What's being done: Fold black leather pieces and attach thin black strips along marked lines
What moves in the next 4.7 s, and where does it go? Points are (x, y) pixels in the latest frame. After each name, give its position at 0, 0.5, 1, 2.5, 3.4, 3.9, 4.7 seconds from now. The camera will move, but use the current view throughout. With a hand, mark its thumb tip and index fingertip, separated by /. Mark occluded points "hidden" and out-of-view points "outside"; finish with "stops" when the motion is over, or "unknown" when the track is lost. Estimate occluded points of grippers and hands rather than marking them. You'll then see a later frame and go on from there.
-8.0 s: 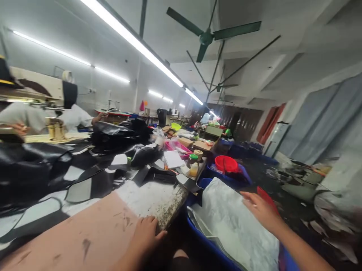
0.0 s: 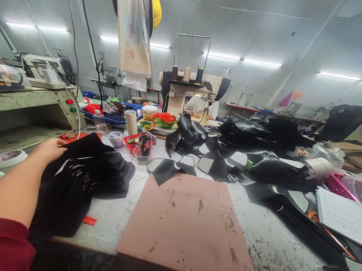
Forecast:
black leather piece: (84, 149) (121, 141) (179, 217) (171, 215) (171, 215) (173, 211) (177, 211)
white reinforcement patch: hidden hidden outside (215, 233) (220, 223) (219, 220) (215, 219)
left hand: (68, 146)/(66, 147) (137, 145)/(146, 142) (234, 255)/(234, 211) (212, 222)/(219, 206) (221, 219)/(214, 213) (208, 209)/(206, 205) (203, 206)/(202, 213)

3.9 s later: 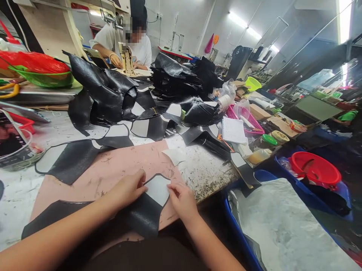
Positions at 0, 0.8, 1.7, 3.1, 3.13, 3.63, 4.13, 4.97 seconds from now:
black leather piece: (105, 213) (107, 212) (115, 217) stops
white reinforcement patch: hidden hidden (171, 158) (8, 249) (21, 255) (28, 260) (26, 267) (36, 252)
left hand: (145, 187)/(141, 184) (138, 187)/(140, 193) (170, 149)/(167, 152) outside outside (31, 270)/(46, 244) outside/(38, 249) (14, 262)/(42, 239)
right hand: (171, 188)/(165, 187) (164, 190)/(153, 185) (178, 158)/(175, 160) (59, 245)/(70, 243) (55, 249)/(72, 240) (38, 268)/(68, 242) (59, 238)/(74, 216) unknown

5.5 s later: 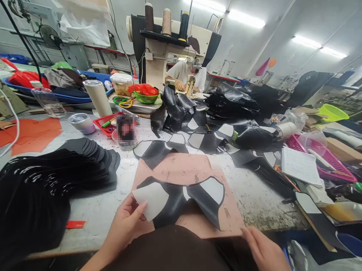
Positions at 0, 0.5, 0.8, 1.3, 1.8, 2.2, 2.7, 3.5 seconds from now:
black leather piece: (182, 198) (182, 198) (182, 198) (182, 198) (182, 198) (182, 198) (180, 197) (232, 182)
white reinforcement patch: (213, 190) (213, 190) (213, 190) (213, 190) (213, 190) (213, 190) (213, 190) (263, 179)
white reinforcement patch: (151, 199) (154, 196) (156, 196) (150, 195) (150, 191) (150, 191) (155, 190) (213, 176)
left hand: (148, 198)/(147, 195) (154, 209)/(157, 202) (147, 198)/(148, 196) (143, 192)/(142, 193) (142, 188)/(143, 190) (141, 187)/(142, 190) (145, 188)/(150, 179) (234, 191)/(243, 187)
right hand: (235, 225)/(233, 231) (160, 196)/(162, 196) (161, 194)/(164, 194) (163, 194)/(159, 193) (164, 188)/(159, 189) (164, 189)/(162, 193) (173, 204)/(174, 198) (270, 193)/(262, 180)

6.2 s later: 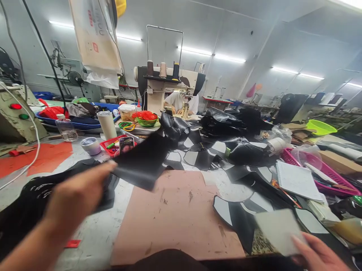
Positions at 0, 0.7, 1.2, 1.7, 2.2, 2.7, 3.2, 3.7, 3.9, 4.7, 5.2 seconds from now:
black leather piece: (133, 162) (156, 219) (156, 219) (156, 219) (156, 219) (156, 219) (156, 218) (173, 209) (172, 208) (172, 212) (172, 212)
white reinforcement patch: (280, 230) (195, 211) (193, 219) (192, 218) (193, 212) (191, 211) (189, 209) (197, 190) stops
white reinforcement patch: hidden hidden hidden hidden hidden hidden hidden (213, 174) (192, 174) (131, 210) (131, 214)
left hand: (101, 187)/(113, 168) (198, 213)/(194, 211) (193, 210)/(191, 210) (185, 212)/(184, 212) (185, 204)/(186, 208) (184, 204)/(182, 209) (172, 209)/(174, 214) (181, 199)/(184, 198) (181, 192)/(183, 192) (133, 216)/(134, 213) (133, 220)/(133, 215)
right hand: (287, 232)/(284, 232) (205, 219)/(202, 211) (204, 215)/(206, 213) (202, 221)/(197, 219) (202, 215)/(197, 210) (202, 215)/(195, 207) (192, 225)/(191, 209) (217, 175)/(216, 169) (199, 180)/(193, 175) (143, 221)/(135, 224) (147, 218)/(146, 211)

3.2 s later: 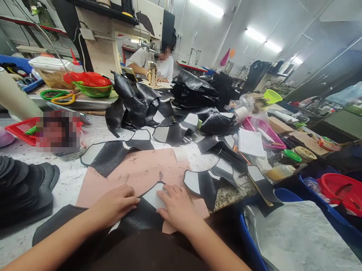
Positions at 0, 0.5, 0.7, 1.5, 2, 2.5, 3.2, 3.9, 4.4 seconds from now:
black leather piece: (113, 219) (137, 201) (133, 204) (134, 206) (134, 206) (134, 206) (134, 206) (133, 203) (132, 200)
white reinforcement patch: (155, 196) (164, 174) stops
white reinforcement patch: hidden (182, 153) (153, 161) (48, 241) (56, 242) (79, 238) (92, 223) (89, 224) (90, 214)
left hand: (133, 204)/(138, 206) (145, 189)/(149, 186) (141, 185)/(144, 183) (54, 248)/(68, 233) (60, 247)/(70, 232) (67, 244)/(67, 249) (79, 223)/(87, 220) (72, 234)/(83, 221) (145, 198)/(149, 189)
right hand: (158, 212)/(157, 196) (185, 154)/(185, 147) (162, 167)/(155, 162) (72, 250)/(59, 259) (88, 235)/(85, 228) (97, 234)/(97, 207) (111, 212)/(104, 215) (92, 248)/(95, 213) (173, 231)/(178, 236)

